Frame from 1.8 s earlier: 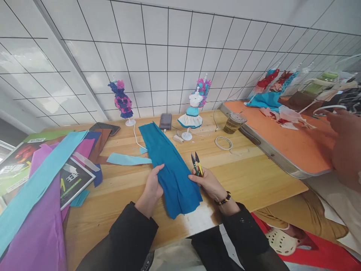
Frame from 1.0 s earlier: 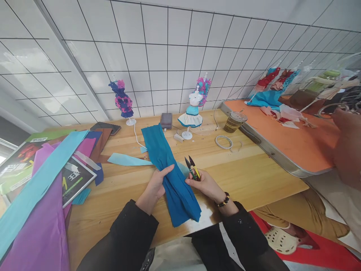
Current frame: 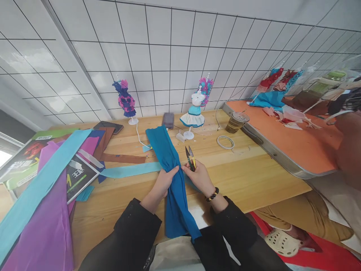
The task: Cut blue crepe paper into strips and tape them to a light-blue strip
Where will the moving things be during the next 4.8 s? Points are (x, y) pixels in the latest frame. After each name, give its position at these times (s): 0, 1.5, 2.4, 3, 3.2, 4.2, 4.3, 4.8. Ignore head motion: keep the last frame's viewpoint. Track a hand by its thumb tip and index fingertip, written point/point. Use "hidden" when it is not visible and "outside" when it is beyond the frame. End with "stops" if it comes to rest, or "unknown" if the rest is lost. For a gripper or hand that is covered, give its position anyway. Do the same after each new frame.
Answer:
dark teal-blue crepe paper sheet: (175, 181) (172, 177) (173, 177) (172, 175) stops
black and yellow thread snips: (191, 159) (189, 164) (190, 165) (193, 167) (197, 167) (197, 187) (196, 187) (192, 184)
left hand: (181, 166)/(179, 161) (179, 167)/(179, 164) (180, 168)/(179, 165) (178, 167)/(175, 165) (176, 165)/(174, 161) stops
right hand: (183, 167)/(187, 168) (183, 174)/(187, 174) (184, 177)/(188, 176) (187, 179)/(192, 178) (190, 177)/(195, 178) (201, 186)/(197, 197) (200, 186)/(196, 196) (195, 182)/(192, 192)

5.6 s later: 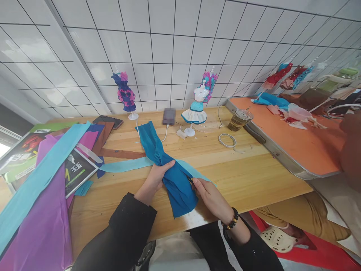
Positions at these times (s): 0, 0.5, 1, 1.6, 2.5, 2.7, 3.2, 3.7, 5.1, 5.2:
black and yellow thread snips: (192, 182) (192, 181) (192, 180) (191, 182) (190, 181) (190, 181) (189, 179) (193, 183) (199, 167) (201, 167)
left hand: (175, 162)/(173, 158) (175, 161)/(173, 159) (175, 162)/(173, 159) (176, 162)/(175, 159) (176, 161)/(175, 160) (176, 161)/(175, 160) (176, 162)/(176, 161) (176, 161)/(177, 161) (153, 152)/(159, 151) (144, 150)/(153, 148)
right hand: (194, 179)/(193, 192) (194, 178)/(194, 192) (193, 179)/(194, 192) (195, 180)/(195, 193) (192, 178)/(195, 192) (191, 178)/(195, 192) (191, 178)/(194, 191) (197, 180)/(195, 194) (192, 177)/(198, 179) (193, 177)/(199, 178)

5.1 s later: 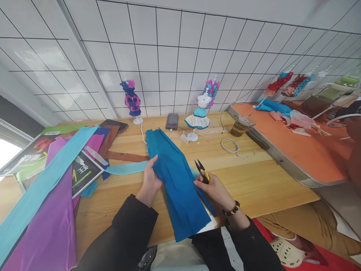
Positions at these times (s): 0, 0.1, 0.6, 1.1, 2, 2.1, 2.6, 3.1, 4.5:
dark teal-blue crepe paper sheet: (176, 179) (176, 181) (177, 180) (181, 187) (179, 185) (181, 184) (188, 186) (166, 190) (173, 194)
black and yellow thread snips: (202, 172) (204, 172) (202, 169) (200, 171) (205, 176) (208, 177) (224, 180) (223, 179) (236, 174)
left hand: (158, 155)/(163, 154) (149, 153)/(157, 152) (127, 151)/(134, 151) (193, 173)/(195, 175) (193, 174)/(195, 177) (190, 172)/(192, 174) (175, 162)/(173, 163) (155, 167)/(152, 169) (195, 177)/(192, 182)
right hand: (195, 181)/(201, 183) (196, 181)/(202, 182) (196, 181)/(201, 180) (198, 183)/(201, 181) (201, 182)/(201, 181) (203, 183)/(203, 183) (220, 186)/(218, 186) (219, 188)/(217, 189) (231, 178)/(233, 183)

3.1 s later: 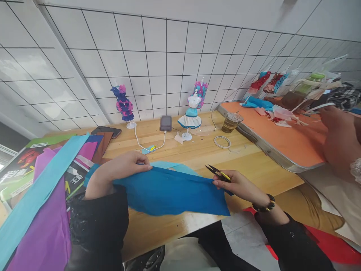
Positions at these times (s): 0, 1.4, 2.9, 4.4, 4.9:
dark teal-blue crepe paper sheet: (166, 190) (173, 194) stops
black and yellow thread snips: (219, 174) (231, 168) (211, 179) stops
left hand: (154, 168)/(150, 170) (193, 175)/(191, 180) (194, 177)/(193, 180) (194, 179)/(193, 180) (194, 180)/(193, 178)
right hand: (216, 182)/(214, 184) (226, 172)/(229, 177) (210, 181)/(210, 183) stops

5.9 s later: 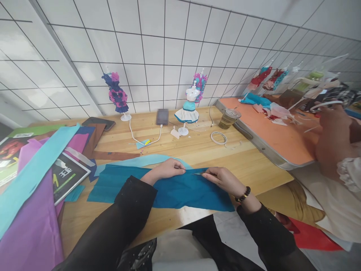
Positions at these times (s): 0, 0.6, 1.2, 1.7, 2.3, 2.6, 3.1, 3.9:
black and yellow thread snips: (202, 174) (196, 173) (196, 174) (197, 173) (198, 174) (194, 173) stops
left hand: (187, 173)/(186, 174) (186, 173)/(188, 172) (186, 173)/(188, 172) (182, 172)/(188, 164) (177, 172)/(184, 165) (177, 172)/(184, 165) (176, 173)/(184, 166) (173, 172)/(180, 164)
right hand: (203, 175)/(206, 180) (196, 175)/(199, 179) (195, 175)/(198, 179) (196, 175)/(200, 180) (196, 176)/(199, 180) (192, 176)/(195, 179) (189, 175)/(193, 179) (194, 175)/(197, 179)

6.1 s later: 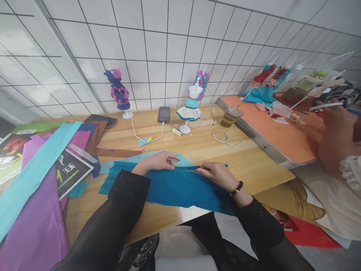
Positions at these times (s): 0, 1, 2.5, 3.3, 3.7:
dark teal-blue crepe paper sheet: (170, 187) (178, 184) stops
black and yellow thread snips: (199, 169) (225, 170) (197, 167) stops
right hand: (198, 170)/(201, 174) (223, 173)/(222, 171) (194, 170)/(195, 170) (190, 170)/(192, 170) (190, 170)/(192, 171)

